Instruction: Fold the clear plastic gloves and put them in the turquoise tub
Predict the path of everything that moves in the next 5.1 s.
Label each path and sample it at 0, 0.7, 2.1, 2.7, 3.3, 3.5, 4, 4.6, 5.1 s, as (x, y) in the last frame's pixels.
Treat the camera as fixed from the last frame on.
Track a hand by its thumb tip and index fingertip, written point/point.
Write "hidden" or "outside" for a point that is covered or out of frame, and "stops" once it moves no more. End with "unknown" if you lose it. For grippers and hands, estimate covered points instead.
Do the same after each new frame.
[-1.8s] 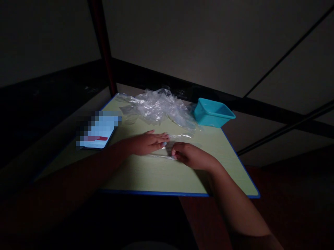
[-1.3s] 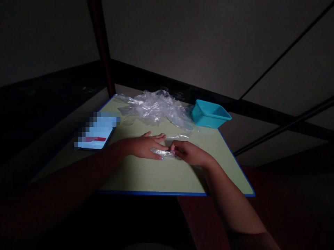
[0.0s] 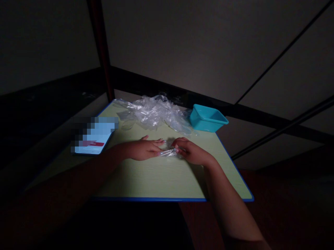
clear plastic glove: (168, 149) (165, 146) (163, 144) (163, 146) (163, 145) (163, 145) (166, 146) (168, 147) (170, 147)
left hand: (158, 154)/(164, 155) (156, 148)/(148, 146) (151, 146)/(143, 148) (148, 150)/(151, 139) (145, 136)/(145, 135) (146, 132)/(146, 131) (159, 147)/(166, 141) (159, 152)/(166, 143) (161, 157)/(170, 147)
right hand: (175, 150)/(175, 153) (171, 143)/(175, 148) (174, 140)/(174, 144) (174, 141)/(173, 144) (173, 143)/(174, 145) (173, 142)/(174, 145) (173, 141)/(173, 143) (175, 142)/(177, 144) (180, 143)/(183, 146)

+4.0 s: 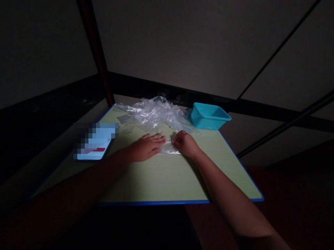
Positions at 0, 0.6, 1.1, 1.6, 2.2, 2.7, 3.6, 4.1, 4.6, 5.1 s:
left hand: (160, 149)/(167, 142) (161, 154)/(168, 144) (163, 159)/(171, 148) (161, 164)/(171, 151) (163, 166)/(172, 150) unknown
right hand: (174, 142)/(174, 143) (177, 142)/(179, 145) (182, 143)/(185, 146) (195, 142)/(191, 144) (191, 138)/(197, 138) (193, 149)/(190, 147) (206, 147)/(203, 149) (173, 145)/(170, 137) (166, 150)/(163, 137) (165, 151)/(164, 136)

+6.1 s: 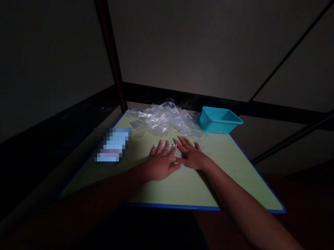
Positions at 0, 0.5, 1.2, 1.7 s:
clear plastic glove: (175, 152) (178, 150) (176, 150) (183, 153)
left hand: (181, 165)/(176, 147) (176, 156)/(173, 142) (168, 156)/(171, 145) (174, 157)/(179, 147)
right hand: (173, 159)/(175, 140) (187, 143)/(188, 132) (184, 147)/(179, 138) (190, 143)/(192, 143)

